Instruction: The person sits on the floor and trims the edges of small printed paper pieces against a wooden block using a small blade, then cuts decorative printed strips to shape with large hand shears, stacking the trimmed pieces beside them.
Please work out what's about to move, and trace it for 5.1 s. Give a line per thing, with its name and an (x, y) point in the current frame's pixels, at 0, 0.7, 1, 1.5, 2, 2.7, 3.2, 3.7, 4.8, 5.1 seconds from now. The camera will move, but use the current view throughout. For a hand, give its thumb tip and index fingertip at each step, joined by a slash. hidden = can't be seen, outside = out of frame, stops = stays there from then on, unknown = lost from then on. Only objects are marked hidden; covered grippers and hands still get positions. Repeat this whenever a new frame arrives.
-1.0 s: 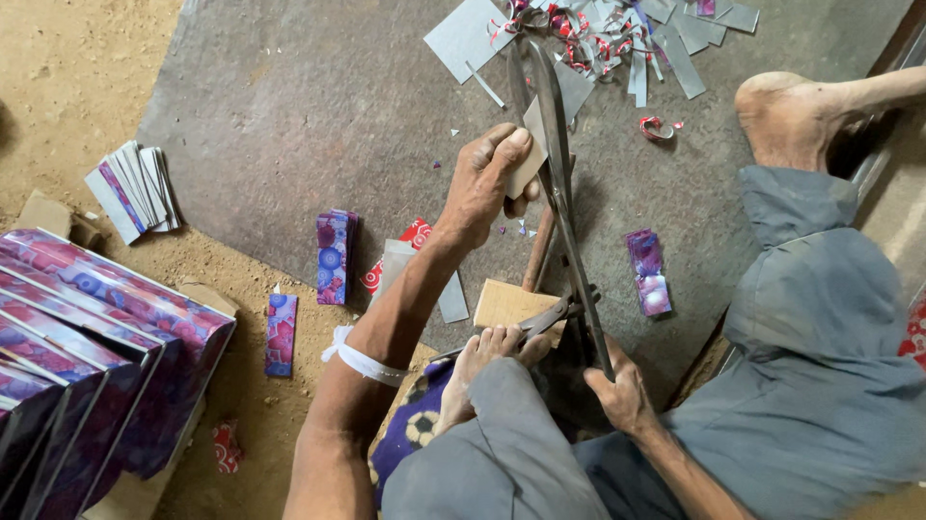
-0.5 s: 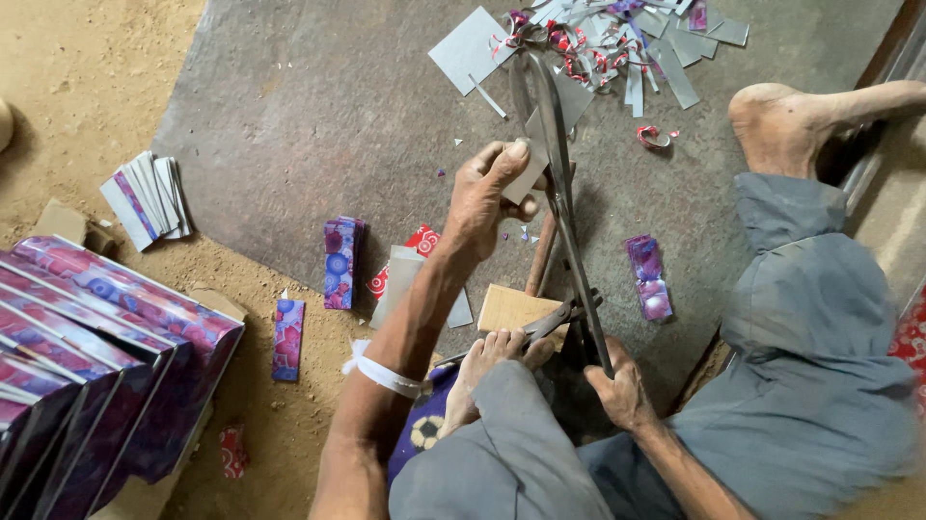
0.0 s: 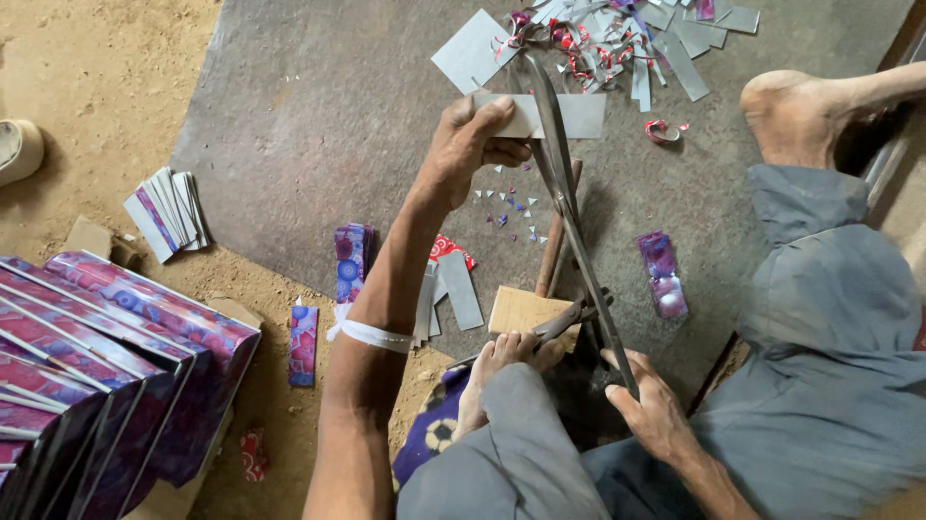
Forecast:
large metal hand shears: (564, 214) (565, 213) (565, 212) (567, 212) (566, 211) (566, 215) (566, 215) (566, 215) (589, 276) (604, 296)
grey-backed printed paper strip: (538, 116) (554, 139) (553, 139) (556, 137) (558, 151) (479, 141) (618, 341) (656, 267) (662, 275) (662, 275)
long dark metal pliers: (554, 325) (554, 325) (554, 325) (554, 325) (554, 325) (554, 325) (554, 325) (576, 339) (596, 380) (583, 432)
left hand: (501, 104)/(518, 115) (515, 119)/(524, 122) (517, 120)/(531, 126) (518, 119)/(532, 124) (521, 129)/(533, 134) (443, 185)/(458, 195) (596, 342)/(589, 350) (577, 371)/(569, 378) (533, 382)/(524, 370) (477, 393)/(469, 380)
right hand: (614, 390)/(612, 355) (609, 383)/(610, 340) (605, 377)/(598, 339) (603, 373)/(594, 339) (610, 386)/(608, 335) (603, 371)/(624, 327) (629, 384)/(648, 360) (640, 312)/(657, 292) (584, 337)/(589, 329) (597, 340)/(602, 324)

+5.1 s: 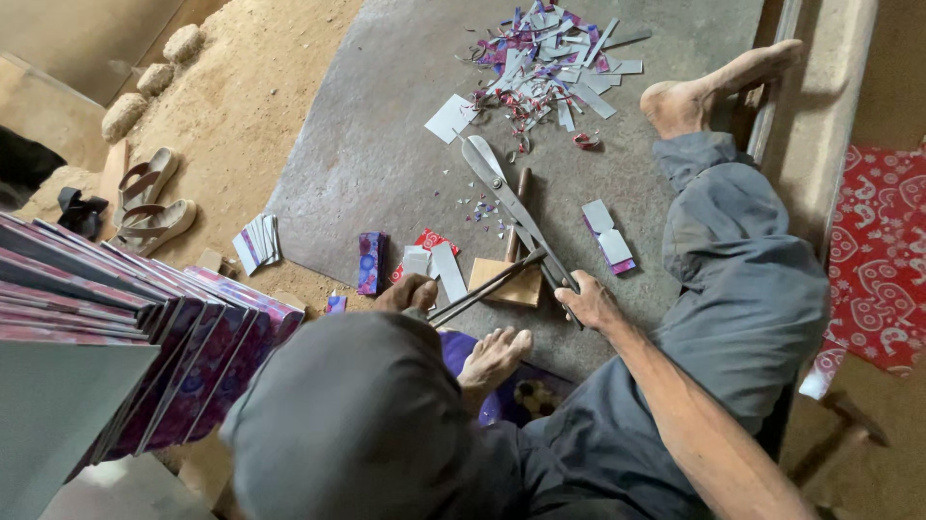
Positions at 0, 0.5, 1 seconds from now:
large metal hand shears: (517, 211) (479, 212) (479, 212)
long dark metal pliers: (492, 285) (478, 259) (478, 259)
left hand: (428, 284)/(428, 288) (367, 275)/(383, 263) (302, 266)/(341, 244)
right hand: (553, 287)/(562, 281) (765, 368)/(776, 355) (783, 422)/(811, 428)

